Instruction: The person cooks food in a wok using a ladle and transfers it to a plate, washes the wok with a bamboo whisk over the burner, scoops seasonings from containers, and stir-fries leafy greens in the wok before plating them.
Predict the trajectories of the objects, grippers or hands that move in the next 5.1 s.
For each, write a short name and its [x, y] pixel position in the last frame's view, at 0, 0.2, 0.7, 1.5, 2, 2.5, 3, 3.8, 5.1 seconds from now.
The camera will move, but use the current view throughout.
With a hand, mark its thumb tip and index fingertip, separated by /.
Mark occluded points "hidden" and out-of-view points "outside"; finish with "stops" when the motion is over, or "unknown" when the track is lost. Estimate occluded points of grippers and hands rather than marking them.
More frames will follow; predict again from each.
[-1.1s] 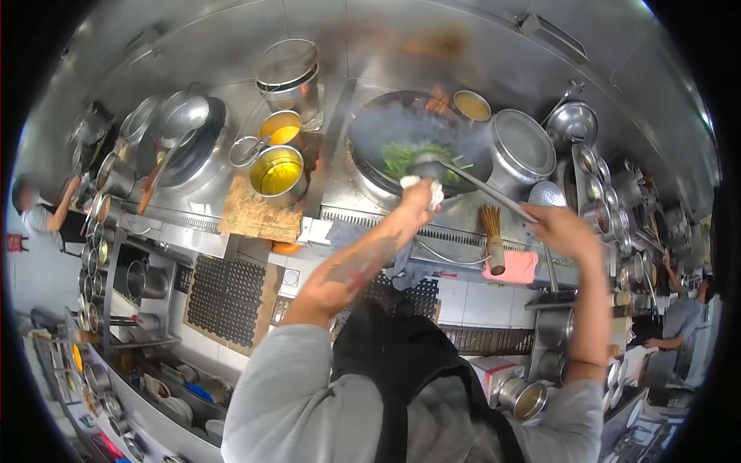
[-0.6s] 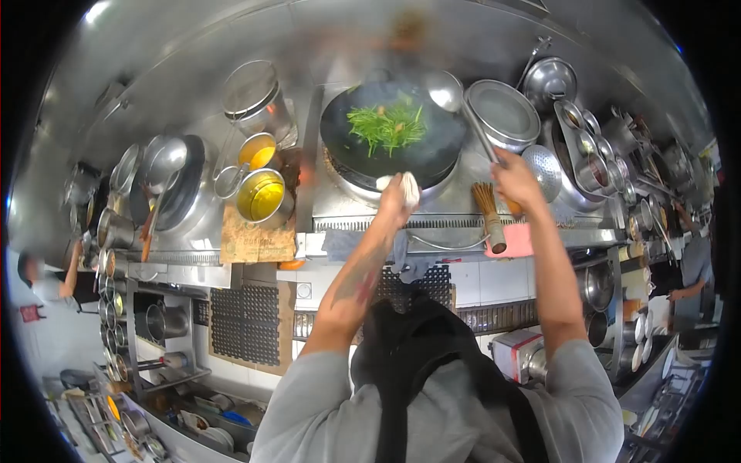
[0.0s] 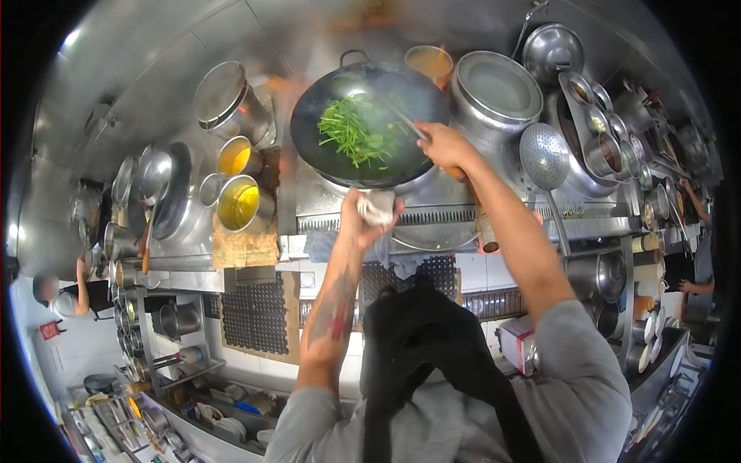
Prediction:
black wok: [369, 125] [369, 125] [366, 142] [359, 143] [356, 135] [365, 128] [359, 147] [349, 166] [304, 241]
long metal ladle with wooden handle: [404, 119] [414, 142] [420, 174] [396, 151] [445, 150] [409, 115] [470, 176] [444, 205] [411, 254]
white cloth: [375, 207] [372, 183] [379, 199] [387, 222] [369, 214] [366, 217] [364, 212] [352, 214] [336, 340]
leafy greens: [353, 131] [371, 143] [338, 168] [327, 116] [353, 131] [357, 136] [357, 152] [324, 177] [303, 218]
left hand: [366, 190]/[388, 188] [368, 169]/[378, 169] [379, 189]/[386, 188] [391, 209]/[394, 207] [356, 197]/[372, 201] [356, 199]/[383, 197] [364, 195]/[370, 194] [352, 197]/[360, 200] [331, 333]/[338, 326]
right hand: [429, 145]/[423, 129] [474, 166]/[453, 141] [478, 215]/[463, 184] [461, 205]/[452, 174] [504, 190]/[492, 163] [420, 145]/[420, 135] [548, 232]/[533, 198] [526, 244]/[513, 212] [464, 287]/[431, 256]

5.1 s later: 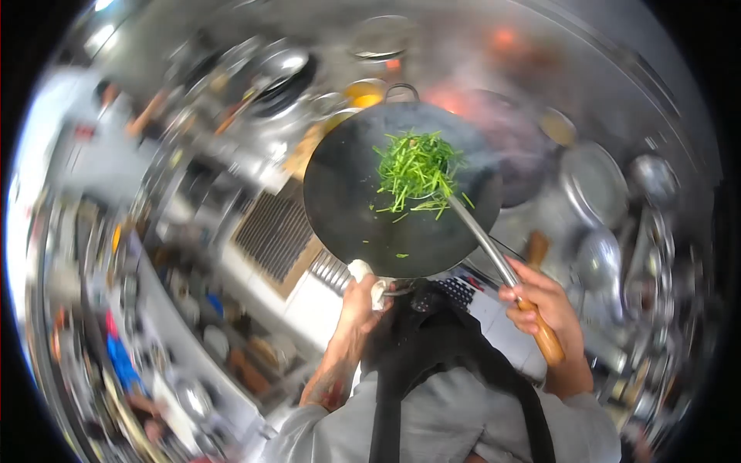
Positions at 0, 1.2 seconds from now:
black wok: [402, 190] outside
long metal ladle with wooden handle: [489, 247] [188, 398]
white cloth: [369, 284] outside
leafy greens: [418, 171] outside
left hand: [371, 275]/[379, 274] outside
right hand: [513, 292]/[498, 260] [206, 382]/[194, 385]

